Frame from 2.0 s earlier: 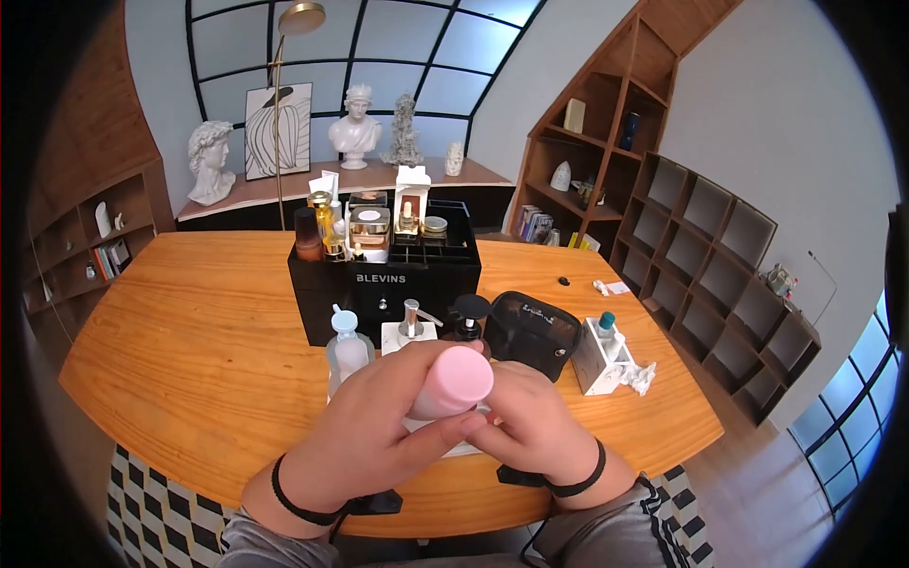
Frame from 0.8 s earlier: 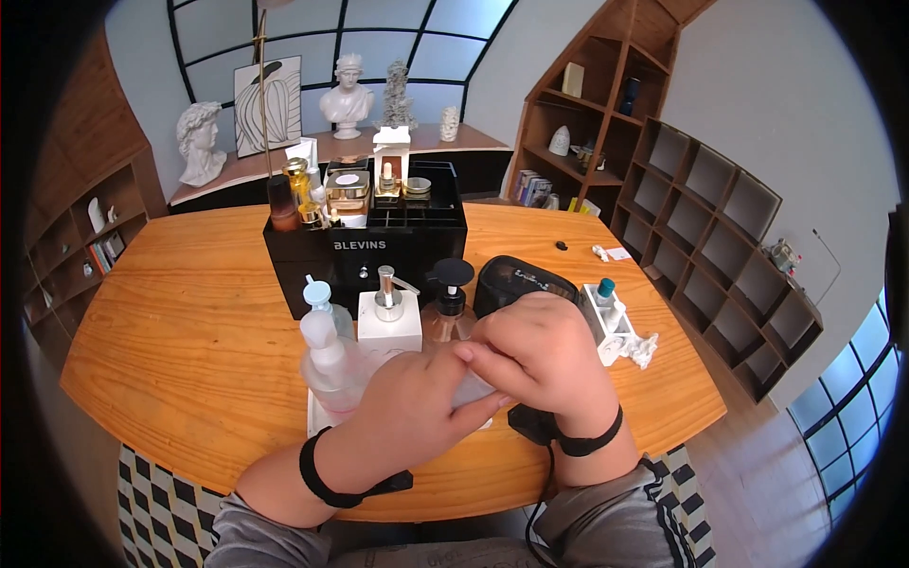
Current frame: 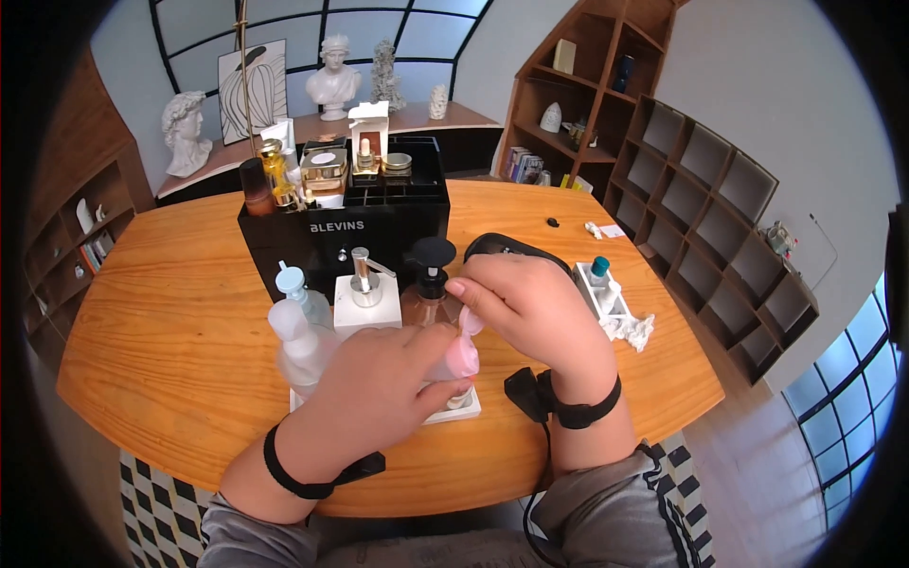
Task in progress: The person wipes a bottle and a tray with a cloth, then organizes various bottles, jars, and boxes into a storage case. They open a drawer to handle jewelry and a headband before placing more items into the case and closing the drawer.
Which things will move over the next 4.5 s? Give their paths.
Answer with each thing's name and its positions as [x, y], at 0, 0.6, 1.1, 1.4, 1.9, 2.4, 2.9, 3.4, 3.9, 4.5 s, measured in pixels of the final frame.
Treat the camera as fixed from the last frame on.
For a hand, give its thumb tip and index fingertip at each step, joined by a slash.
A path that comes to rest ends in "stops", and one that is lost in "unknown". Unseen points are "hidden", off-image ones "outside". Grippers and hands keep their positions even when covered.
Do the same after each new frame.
frosted squeeze tube with pink flip cap: [445, 362] [444, 361] [452, 361] [450, 366] [449, 373] [449, 373] [449, 372] [450, 342] [425, 340] [431, 356]
left hand: [463, 390]/[453, 344] [435, 384]/[437, 344] [439, 382]/[445, 348] [436, 387]/[443, 359] [440, 382]/[446, 367] [440, 386]/[447, 362] [440, 386]/[446, 361] [448, 369]/[447, 321] [416, 372]/[419, 315] [415, 397]/[423, 334]
right hand: [457, 288]/[478, 296] [460, 316]/[467, 318] [457, 327]/[453, 325] [445, 348]/[441, 337] [445, 365]/[444, 337] [443, 364]/[445, 339] [445, 363]/[447, 339] [471, 320]/[478, 296] [436, 376]/[459, 325] [427, 398]/[471, 356]

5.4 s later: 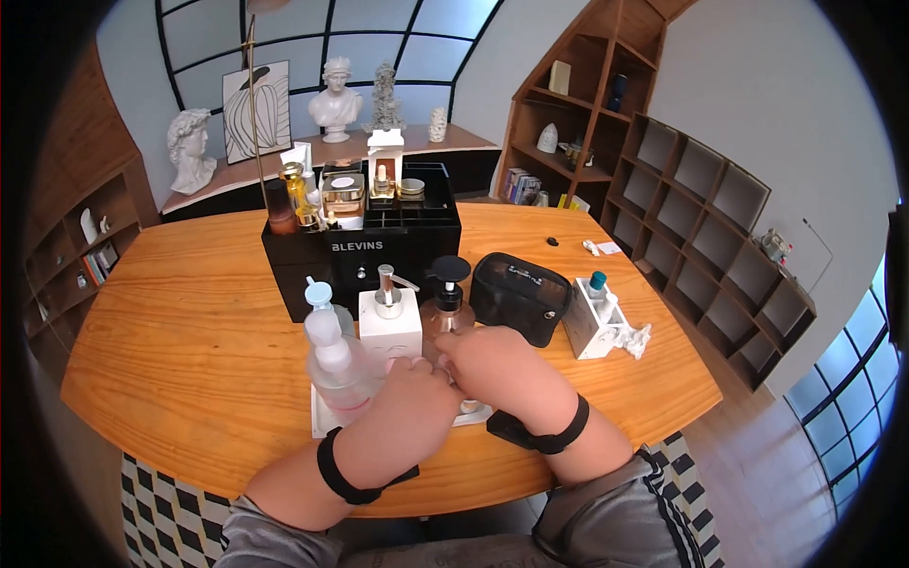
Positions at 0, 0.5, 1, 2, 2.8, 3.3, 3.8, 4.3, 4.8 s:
small clear spray bottle with pink top: hidden [466, 346] [472, 357] [467, 365] [469, 394] stops
left hand: [435, 407]/[446, 395] [437, 388]/[448, 366] [473, 389]/[460, 334] [472, 385]/[488, 323] [463, 416]/[477, 371] [455, 417]/[473, 374] stops
right hand: [453, 366]/[453, 358] [507, 335]/[495, 326] [522, 359]/[508, 313] [528, 323]/[543, 307] [582, 310]/[583, 294] [588, 313]/[588, 296] [577, 313]/[578, 300] [570, 317]/[572, 298] [565, 319]/[569, 302]

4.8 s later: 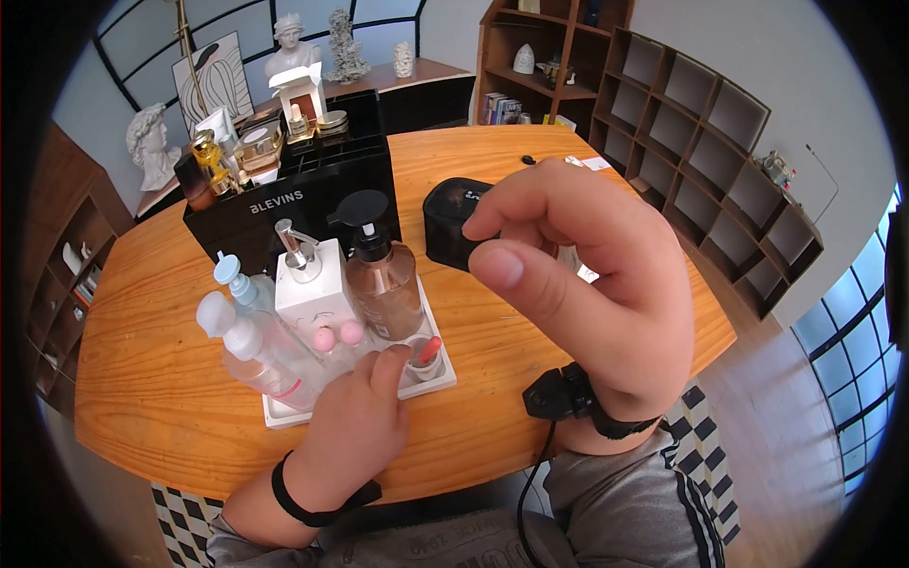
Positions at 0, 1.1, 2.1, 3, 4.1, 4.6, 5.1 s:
frosted squeeze tube with pink flip cap: hidden hidden [150, 399] [150, 399] [234, 394] hidden hidden
small clear spray bottle with pink top: [405, 372] [399, 374] [339, 316] [353, 336] [368, 331] stops
left hand: [391, 399]/[403, 346] [391, 393]/[396, 335] [176, 403]/[59, 236] [156, 389]/[67, 235] [165, 392]/[97, 258] [312, 410]/[302, 323] [374, 374]/[326, 287]
right hand: [475, 278]/[490, 243] [463, 290]/[476, 255] [363, 300]/[386, 285] [354, 326]/[342, 309] [343, 400]/[317, 373] [330, 326]/[335, 257] [355, 333]/[361, 263]

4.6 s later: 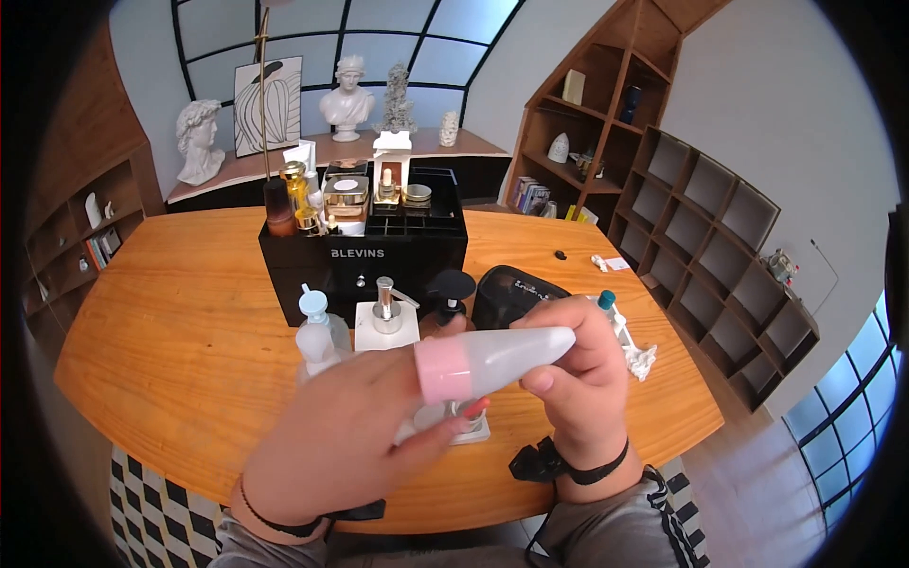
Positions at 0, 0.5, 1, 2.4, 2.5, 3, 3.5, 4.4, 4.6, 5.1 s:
frosted squeeze tube with pink flip cap: [490, 359] [571, 365] [596, 393] [545, 352] [544, 353] [538, 359] [538, 366] [536, 359] [538, 350] [529, 350]
left hand: [449, 430]/[453, 368] [497, 409]/[467, 346] [516, 449]/[506, 392] [444, 378]/[462, 348] [443, 375]/[463, 349] [444, 384]/[465, 360] [442, 386]/[463, 372] [451, 383]/[467, 358] [450, 370]/[460, 345] [465, 374]/[453, 333]
right hand: [520, 371]/[520, 332] [502, 379]/[512, 335] [503, 403]/[532, 383] [507, 342]/[493, 319] [505, 355]/[487, 328] [504, 371]/[485, 341] [508, 376]/[474, 346] [537, 349]/[514, 318] [540, 345]/[520, 308] [515, 391]/[506, 339]

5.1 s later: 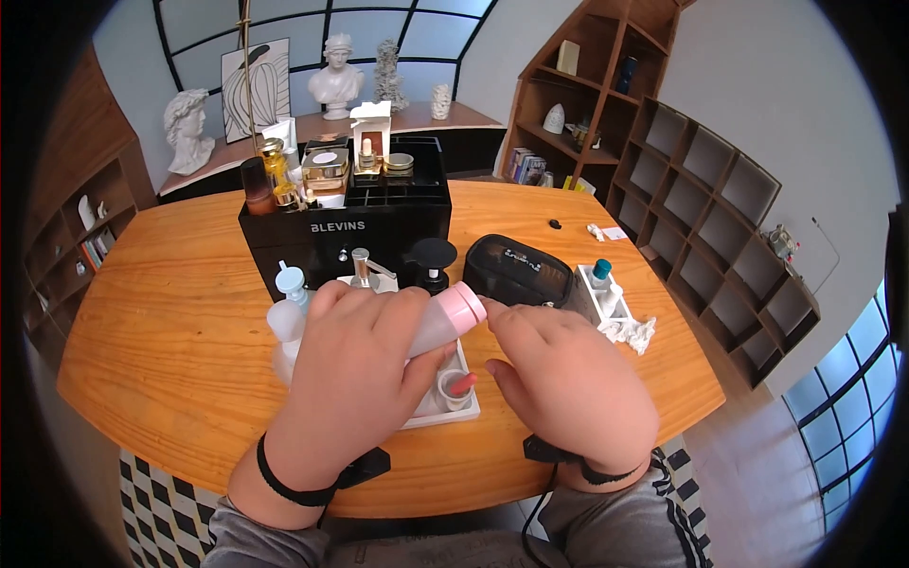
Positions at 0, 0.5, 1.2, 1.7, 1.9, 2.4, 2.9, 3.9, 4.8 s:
frosted squeeze tube with pink flip cap: [439, 321] [446, 346] [382, 388] hidden hidden hidden hidden hidden hidden
small frosted bottle: hidden hidden hidden hidden hidden [437, 347] [477, 344] [470, 370] [451, 385]
round pink bottle cap: hidden hidden hidden hidden hidden [457, 319] [500, 313] [509, 332] [502, 346]
left hand: [440, 350]/[425, 305] [442, 377]/[430, 333] [373, 400]/[380, 387] [394, 403]/[386, 396] [389, 401]/[387, 399] [382, 406]/[386, 402] [392, 400]/[392, 397] [488, 396]/[472, 336] [470, 418]/[460, 362]
right hand: [497, 368]/[484, 310] [497, 402]/[488, 332] [408, 370]/[396, 359] [403, 370]/[393, 361] [404, 366]/[395, 360] [466, 332]/[462, 317] [508, 325]/[502, 304] [480, 350]/[500, 332] [494, 371]/[482, 337]

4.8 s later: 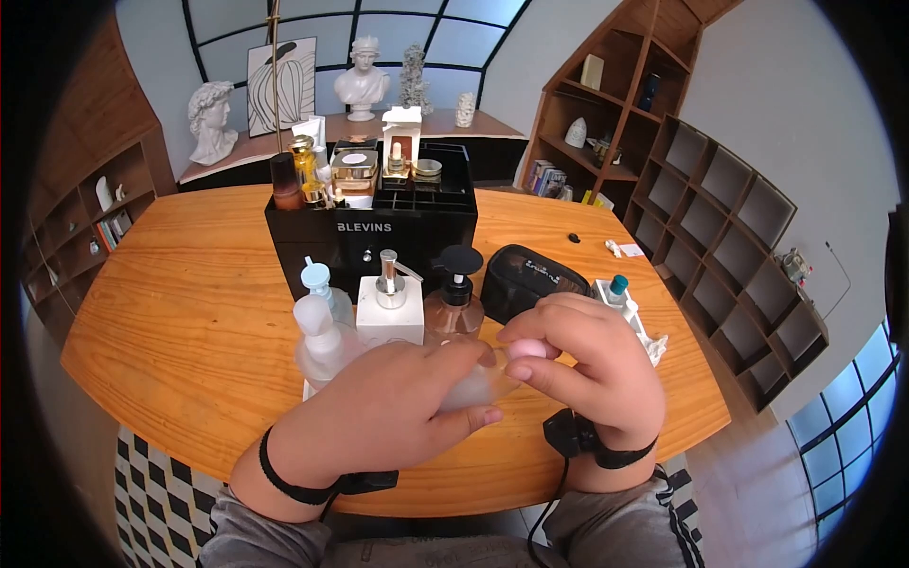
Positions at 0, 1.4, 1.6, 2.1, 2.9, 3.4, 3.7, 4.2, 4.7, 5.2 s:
small frosted bottle: [474, 386] [456, 387] [457, 386] [441, 390] [439, 358] [441, 360] stops
round pink bottle cap: [527, 351] [511, 361] [512, 365] [499, 355] [540, 326] [534, 327] [532, 327] stops
left hand: [491, 419]/[484, 365] [463, 425]/[460, 369] [458, 426]/[456, 368] [447, 423]/[448, 371] [431, 383]/[428, 347] [429, 382]/[428, 349] stops
right hand: [518, 374]/[509, 342] [504, 388]/[502, 356] [506, 384]/[495, 359] [516, 384]/[494, 380] [552, 362]/[543, 364] [545, 367]/[538, 361] stops

